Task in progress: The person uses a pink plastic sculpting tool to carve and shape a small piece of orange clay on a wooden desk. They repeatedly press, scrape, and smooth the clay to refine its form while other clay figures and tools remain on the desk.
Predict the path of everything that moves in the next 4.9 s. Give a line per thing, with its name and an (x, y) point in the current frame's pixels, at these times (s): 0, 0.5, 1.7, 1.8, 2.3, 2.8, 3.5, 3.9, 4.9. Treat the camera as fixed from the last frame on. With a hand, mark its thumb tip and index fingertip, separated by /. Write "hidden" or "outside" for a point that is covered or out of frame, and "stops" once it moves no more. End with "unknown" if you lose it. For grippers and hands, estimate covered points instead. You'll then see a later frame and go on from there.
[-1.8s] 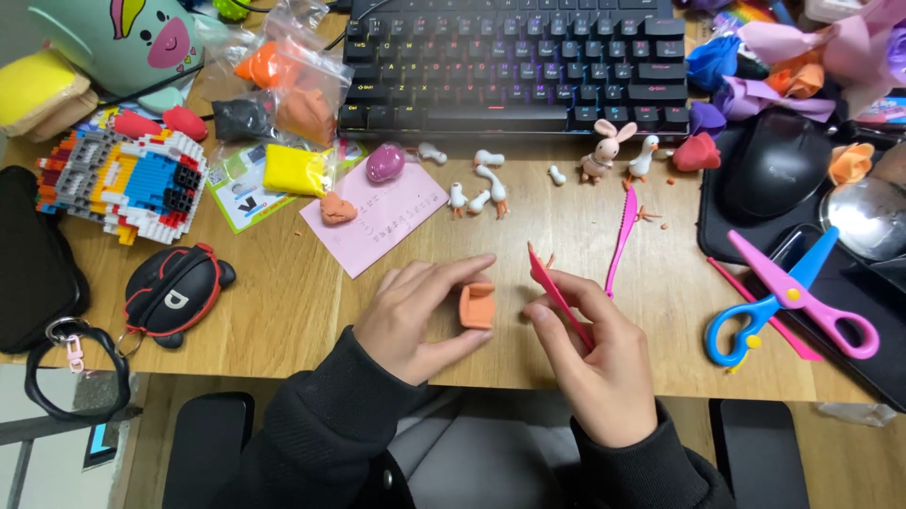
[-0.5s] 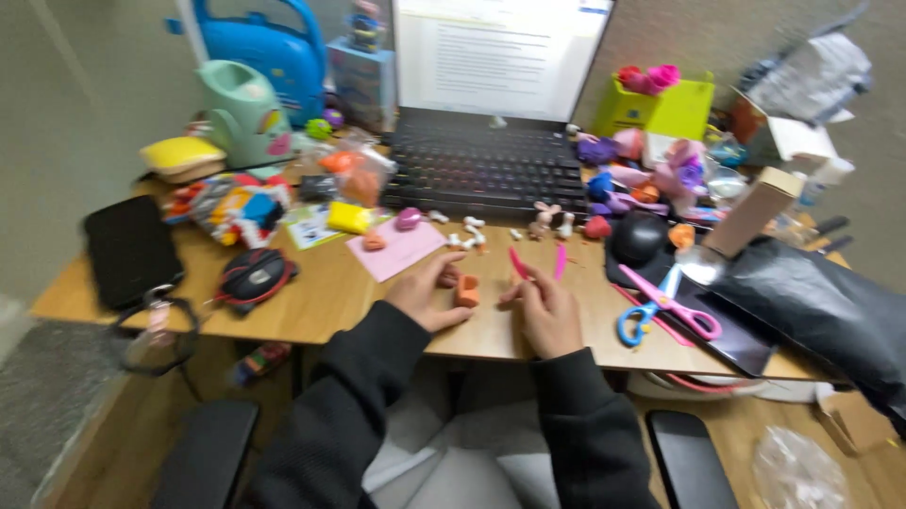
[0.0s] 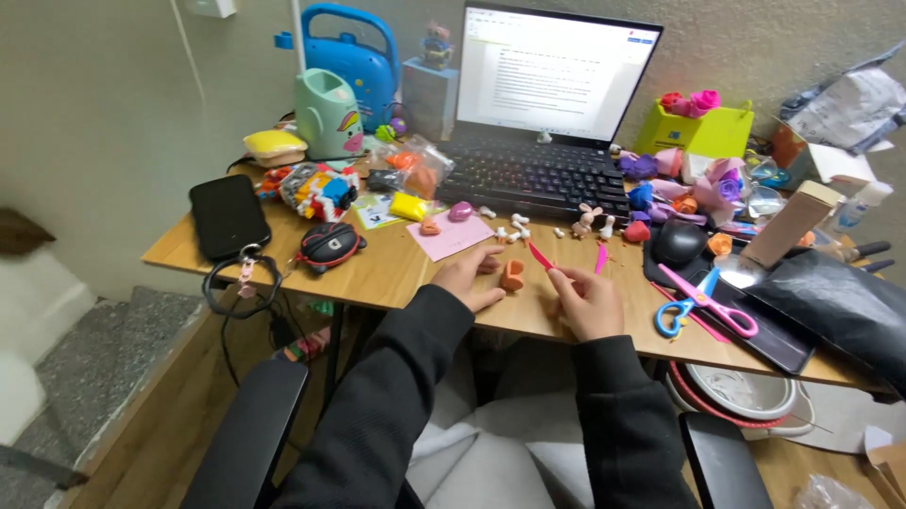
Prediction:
orange clay piece made of flat petals: (512, 274) (512, 274) (512, 274) (514, 278) (526, 285) (543, 265) (551, 258) (548, 269) (546, 276)
smooth pink plastic sculpting knife: (548, 263) (558, 287) (571, 275) (571, 273) (590, 272) (580, 255) (576, 247) (570, 260) (574, 258)
left hand: (502, 294)/(502, 251) (508, 304)/(513, 264) (504, 287)/(530, 257) (503, 293)/(530, 268) (515, 278)/(519, 270) (536, 239)/(536, 234) (546, 225)/(546, 204) (540, 218)/(535, 215) (548, 234)/(543, 223)
right hand: (551, 272)/(548, 274) (559, 290)/(556, 294) (578, 283)/(569, 282) (580, 284)/(570, 283) (596, 281)/(589, 277) (565, 261)/(572, 249) (561, 247)/(563, 235) (545, 269)/(556, 264) (560, 262)/(552, 267)

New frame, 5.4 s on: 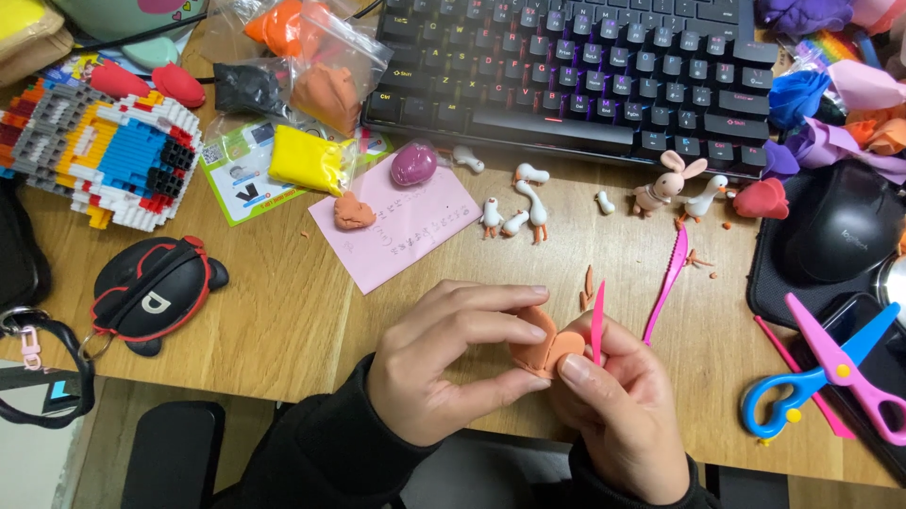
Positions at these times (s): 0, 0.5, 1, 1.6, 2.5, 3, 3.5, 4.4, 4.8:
orange clay piece made of flat petals: (546, 345) (547, 348) (557, 349) (552, 327) (545, 332) (550, 338) (553, 327) (540, 328) (539, 327)
smooth pink plastic sculpting knife: (597, 332) (596, 338) (605, 337) (603, 336) (614, 414) (622, 335) (619, 337) (603, 341) (601, 338)
left hand: (549, 368)/(533, 334) (543, 375)/(536, 343) (542, 379)/(553, 344) (536, 376)/(541, 322) (519, 357)/(509, 327) (526, 367)/(512, 332) (523, 350)/(520, 302) (522, 343)/(517, 309) (516, 335)/(514, 301)
right hand: (569, 361)/(569, 366) (568, 367)/(571, 376) (577, 366)/(569, 372) (568, 356)/(555, 339) (551, 367)/(562, 346) (573, 353)/(564, 315) (561, 357)/(558, 332) (540, 362)/(540, 325) (537, 357)/(539, 325)

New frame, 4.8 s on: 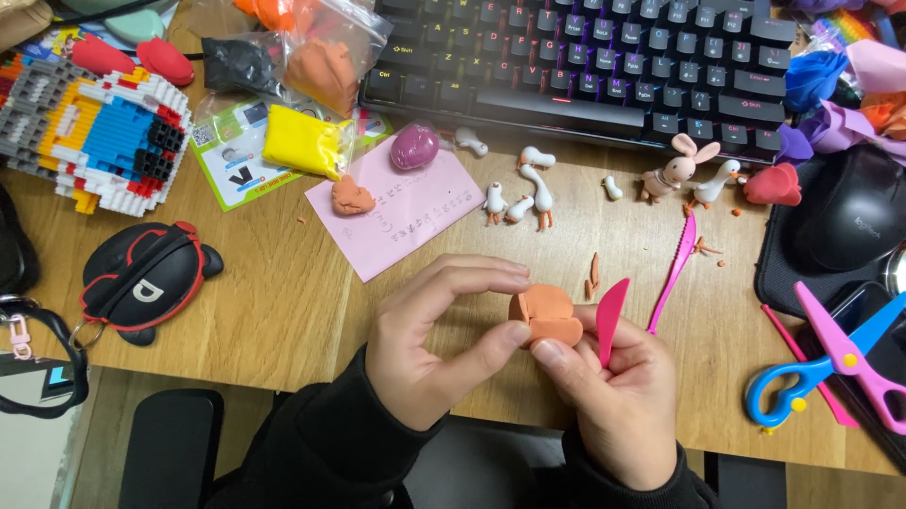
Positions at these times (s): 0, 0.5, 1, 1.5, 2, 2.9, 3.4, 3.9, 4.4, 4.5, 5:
left hand: (524, 324)/(522, 289) (522, 326)/(523, 287) (532, 338)/(530, 290) (526, 335)/(526, 287) (532, 348)/(529, 291) (549, 350)/(539, 317) (520, 336)/(532, 310) (520, 347)/(527, 297) (527, 347)/(533, 293) (528, 349)/(531, 290) (530, 340)/(534, 289)
right hand: (542, 346)/(544, 313) (542, 346)/(543, 308) (557, 342)/(552, 324) (558, 343)/(553, 330) (563, 341)/(571, 359) (568, 344)/(553, 315) (565, 354)/(563, 352) (549, 354)/(562, 358) (557, 352)/(554, 341) (556, 351)/(563, 354) (563, 349)/(556, 337)

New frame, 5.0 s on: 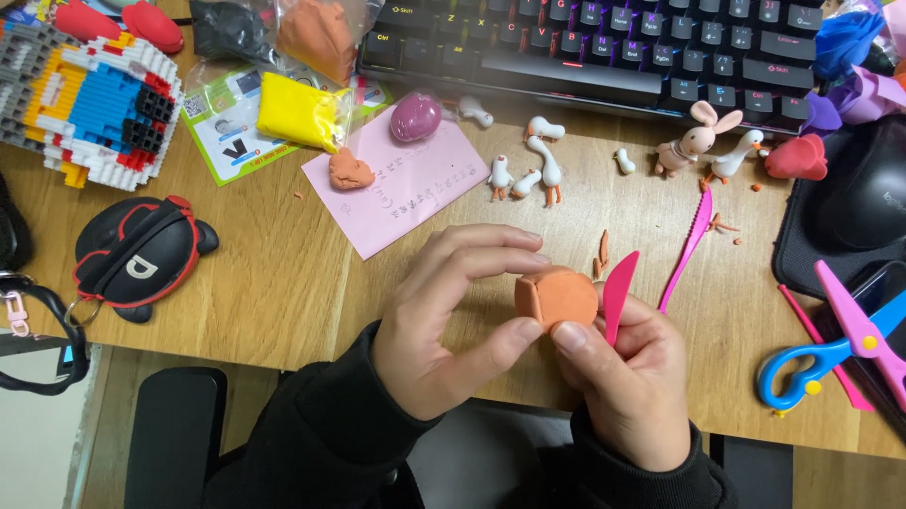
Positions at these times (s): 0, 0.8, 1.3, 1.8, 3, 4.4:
orange clay piece made of flat petals: (556, 297) (545, 292) (542, 293) (555, 294) (540, 290) (562, 262)
smooth pink plastic sculpting knife: (614, 300) (602, 303) (604, 302) (614, 290) (602, 304) (619, 261)
left hand: (534, 319)/(539, 266) (518, 313)/(532, 251) (518, 315)/(519, 246) (537, 331)/(545, 288) (522, 312)/(532, 282) (519, 284)/(535, 249)
right hand: (568, 329)/(560, 318) (543, 326)/(578, 353) (555, 326)/(544, 308) (579, 311)/(559, 310) (539, 325)/(566, 350) (578, 282)/(553, 291)

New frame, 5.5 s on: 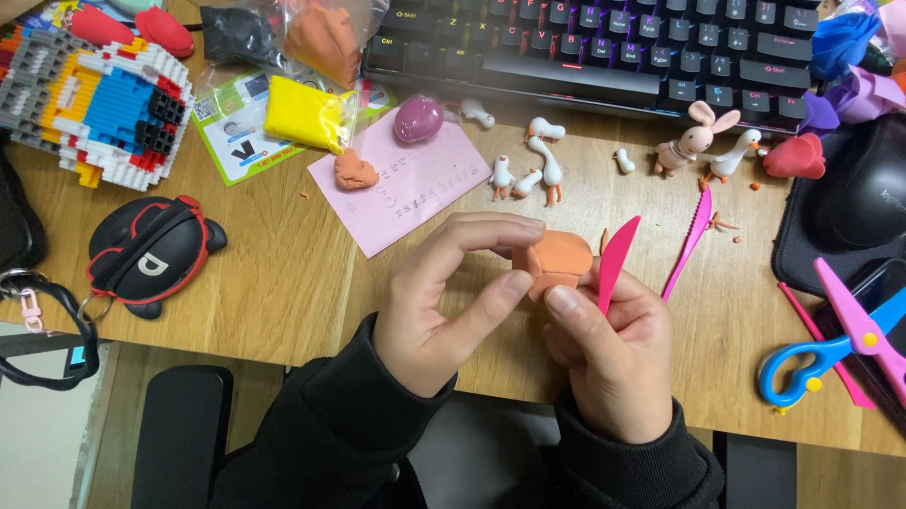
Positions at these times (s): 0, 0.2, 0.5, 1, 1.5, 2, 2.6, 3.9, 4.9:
smooth pink plastic sculpting knife: (612, 266) (609, 268) (615, 267) (613, 268) (612, 277) (619, 274) (607, 280) (608, 279) (621, 295)
left hand: (521, 274)/(536, 235) (527, 282)/(528, 235) (513, 282)/(534, 237) (512, 286)/(531, 239) (525, 279)/(531, 243) (522, 289)/(533, 251) (520, 284)/(532, 255) (527, 296)/(519, 237) (513, 280)/(520, 235)
right hand: (559, 293)/(560, 297) (555, 294)/(562, 305) (562, 295)/(559, 295) (560, 296)/(575, 309) (555, 300)/(569, 307) (563, 299)/(566, 297) (550, 303)/(563, 307) (556, 300)/(545, 266) (550, 313)/(554, 293)

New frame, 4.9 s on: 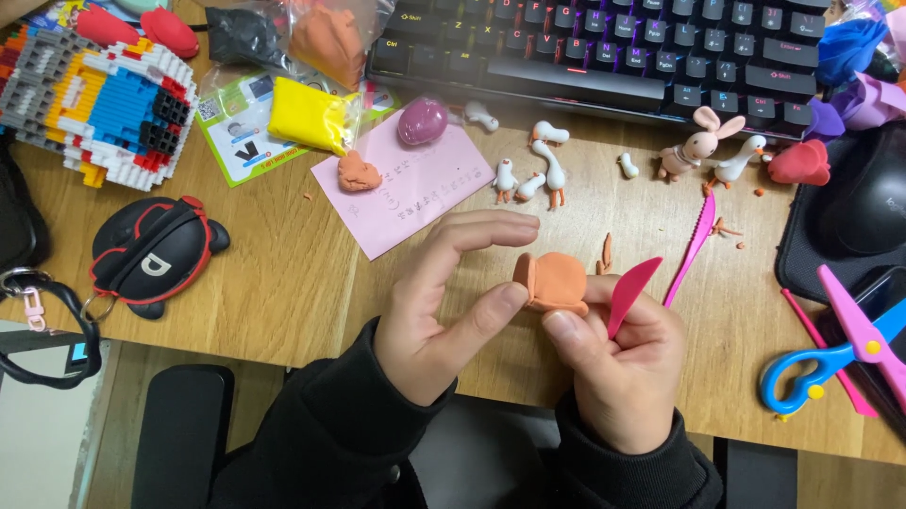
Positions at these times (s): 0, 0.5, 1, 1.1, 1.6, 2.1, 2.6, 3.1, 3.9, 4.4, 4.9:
orange clay piece made of flat petals: (552, 281) (550, 283) (543, 276) (541, 277) (545, 281) (540, 282) (536, 280) (532, 278) (542, 271) (540, 273) (539, 280)
smooth pink plastic sculpting knife: (626, 300) (625, 303) (617, 305) (614, 305) (615, 296) (618, 295) (612, 294) (606, 295) (614, 290) (618, 291) (622, 291)
left hand: (517, 284)/(525, 239) (516, 288)/(531, 239) (518, 285)/(531, 228) (520, 291)/(528, 225) (510, 282)/(536, 239) (527, 303)/(538, 248) (523, 283)/(535, 236) (518, 280)/(533, 234) (526, 282)/(531, 256) (523, 287)/(527, 260) (539, 318)/(524, 254)
right hand: (553, 316)/(558, 296) (549, 317)/(555, 292) (536, 308)/(551, 293) (535, 307)/(547, 287) (561, 325)/(554, 296) (555, 307)/(552, 293) (547, 306)/(544, 291) (542, 308)/(540, 293) (552, 298)/(547, 280) (560, 297)/(552, 287) (565, 301)/(548, 292)

